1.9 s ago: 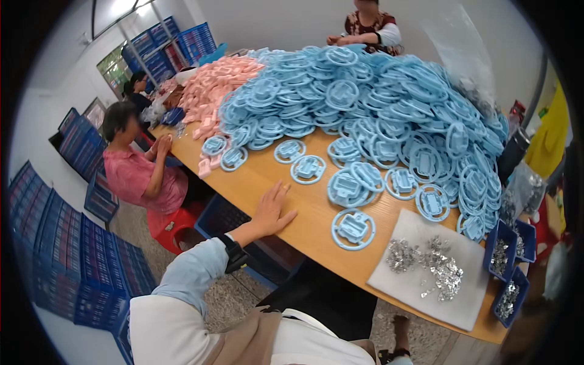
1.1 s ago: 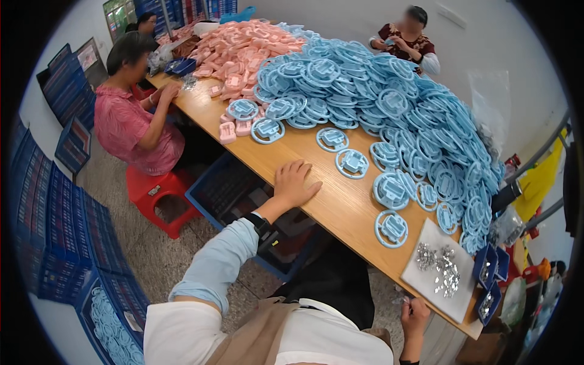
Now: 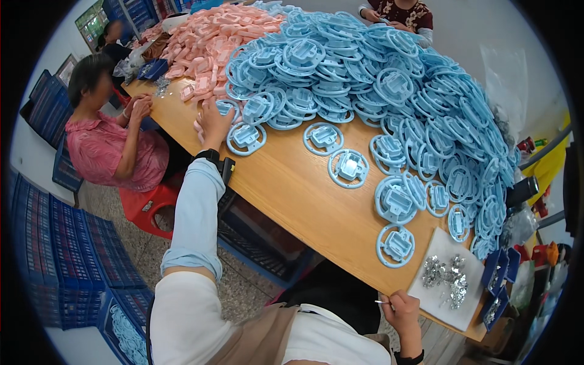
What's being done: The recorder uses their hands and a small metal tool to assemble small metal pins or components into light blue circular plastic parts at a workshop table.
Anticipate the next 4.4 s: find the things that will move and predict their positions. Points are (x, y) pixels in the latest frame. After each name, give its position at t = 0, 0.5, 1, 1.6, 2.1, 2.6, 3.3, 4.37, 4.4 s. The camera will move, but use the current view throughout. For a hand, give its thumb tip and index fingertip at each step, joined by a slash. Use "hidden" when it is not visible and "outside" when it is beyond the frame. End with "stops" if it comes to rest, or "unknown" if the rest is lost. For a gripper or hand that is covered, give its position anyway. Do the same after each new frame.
thin metal hand tool: (381, 302) (374, 297) (374, 300) (355, 292) (365, 194) hidden hidden hidden hidden
light blue plastic ring: (225, 110) (318, 168) (334, 174) (334, 174) (340, 170) (313, 170) stops
light blue plastic ring: (258, 107) (258, 107) (263, 86) (337, 217) stops
light blue plastic ring: (349, 168) (349, 168) (349, 168) (349, 168) (365, 174) (365, 183) stops
left hand: (236, 110)/(215, 97) (314, 165)/(301, 134) (254, 94)/(251, 82) (266, 176)/(264, 177) (321, 162)/(318, 141) (311, 165)/(307, 142) (268, 168)/(262, 153) (297, 171)/(285, 147) (299, 171)/(286, 147)
right hand: (383, 299)/(392, 305) (376, 294)/(389, 301) (374, 298)/(385, 305) (361, 291)/(372, 294) (368, 201)/(372, 193) (376, 172)/(375, 167) (356, 155)/(358, 148) (460, 326)/(461, 328) (457, 323)/(457, 324)

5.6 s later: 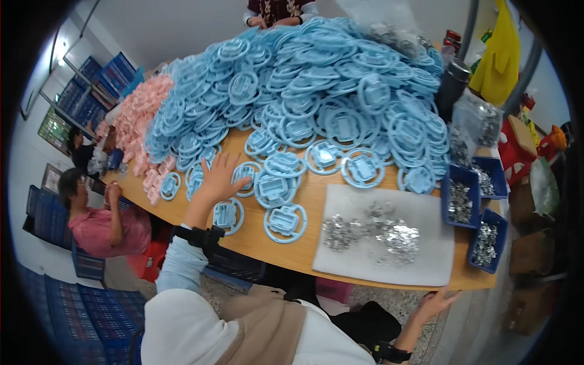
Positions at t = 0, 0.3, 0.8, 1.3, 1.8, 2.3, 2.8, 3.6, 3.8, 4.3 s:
left hand: (250, 178)/(237, 155) (297, 215)/(275, 181) (310, 276)/(269, 240) (519, 205)/(511, 185) unknown
right hand: (447, 283)/(460, 285) (441, 328)/(452, 315) (494, 345)/(501, 336) unknown

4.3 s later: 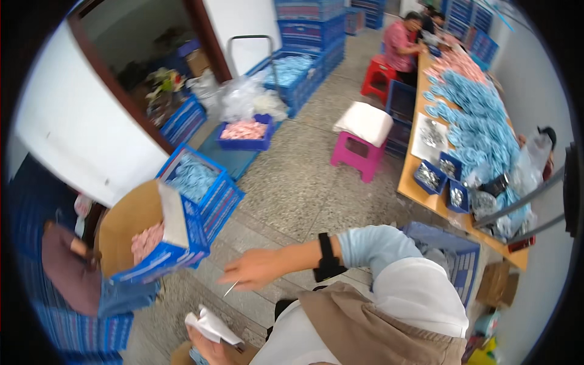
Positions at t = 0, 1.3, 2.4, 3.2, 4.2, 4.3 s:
thin metal hand tool: (231, 287) (403, 113) hidden (444, 138) (419, 160) (418, 161)
white tissue: (214, 327) (375, 98) (447, 113) hidden hidden hidden
left hand: (201, 327)/(196, 315) (381, 96)/(382, 95) (447, 112)/(448, 112) (456, 110)/(455, 112) (477, 117)/(477, 116) (479, 117)/(479, 116)
right hand: (240, 290)/(223, 283) (399, 113)/(402, 112) (447, 181)/(448, 186) (440, 134)/(442, 137) (417, 156)/(419, 161) (416, 157)/(419, 161)

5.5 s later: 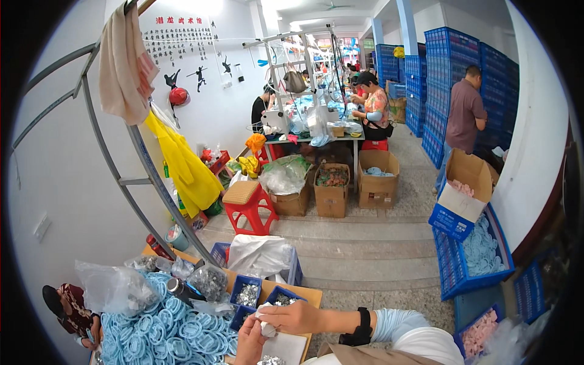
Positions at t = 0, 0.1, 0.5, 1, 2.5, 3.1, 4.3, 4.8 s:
thin metal hand tool: (253, 314) (255, 313) hidden hidden outside outside hidden hidden
white tissue: (267, 321) (267, 321) (270, 325) hidden outside hidden outside (307, 355)
left hand: (256, 322)/(261, 313) (259, 323)/(262, 310) (265, 328)/(262, 308) (273, 332)/(276, 320) outside outside outside outside
right hand: (275, 323)/(263, 318) (275, 323)/(265, 318) (277, 331)/(267, 322) (278, 333)/(264, 325) outside outside outside (313, 361)/(305, 357)

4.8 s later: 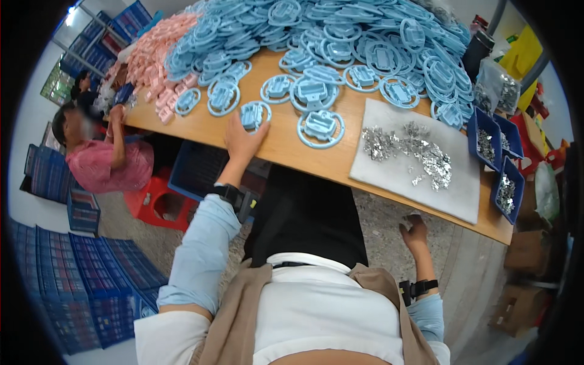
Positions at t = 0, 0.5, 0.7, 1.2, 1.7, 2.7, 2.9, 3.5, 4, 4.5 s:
thin metal hand tool: hidden (356, 189) (345, 152) hidden hidden (439, 136) (450, 147) (393, 115) (375, 105) (329, 112)
light blue plastic ring: (320, 128) (320, 128) (320, 128) (320, 128) (320, 128) (320, 130) (321, 131) (325, 136) (329, 131) (333, 139)
left hand: (266, 124)/(238, 109) (264, 124)/(241, 111) (256, 121)/(239, 104) (318, 102)/(325, 85) (222, 106)/(223, 96) (307, 141)/(324, 108) (313, 143)/(326, 109) (329, 132)/(319, 114) (323, 113)/(331, 117) (324, 117)/(334, 122)
right hand: (402, 227)/(407, 216) (365, 197)/(365, 189) (342, 155)/(346, 150) (420, 159)/(422, 152) (471, 206)/(468, 204) (442, 152)/(444, 150) (446, 148)/(448, 148) (393, 124)/(394, 119) (374, 118)/(377, 118) (335, 121)/(338, 118)

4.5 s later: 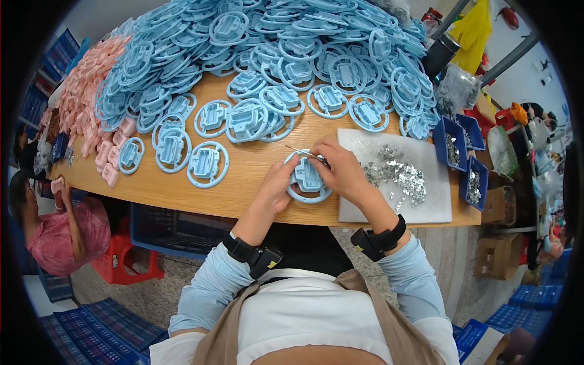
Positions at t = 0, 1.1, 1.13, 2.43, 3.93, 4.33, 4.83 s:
thin metal hand tool: (304, 152) hidden hidden hidden hidden (438, 192) (419, 185)
light blue plastic ring: (308, 176) (305, 172) (305, 172) (307, 171) (307, 200) (296, 194) (290, 193)
white foam pad with metal pieces: (394, 176) (394, 176) (394, 176) (394, 176) (394, 176) (383, 175) (361, 178)
left hand: (296, 154)/(306, 157) (294, 154)/(304, 155) (295, 154)/(304, 155) (295, 154)/(305, 154) (304, 182)/(306, 182) (288, 178)/(294, 179) (284, 180)/(287, 178)
right hand: (313, 161)/(315, 157) (324, 192)/(313, 168) (324, 192)/(313, 168) (322, 190)/(312, 169) (393, 192)/(396, 181) (429, 192)/(439, 189) (411, 193)/(424, 188)

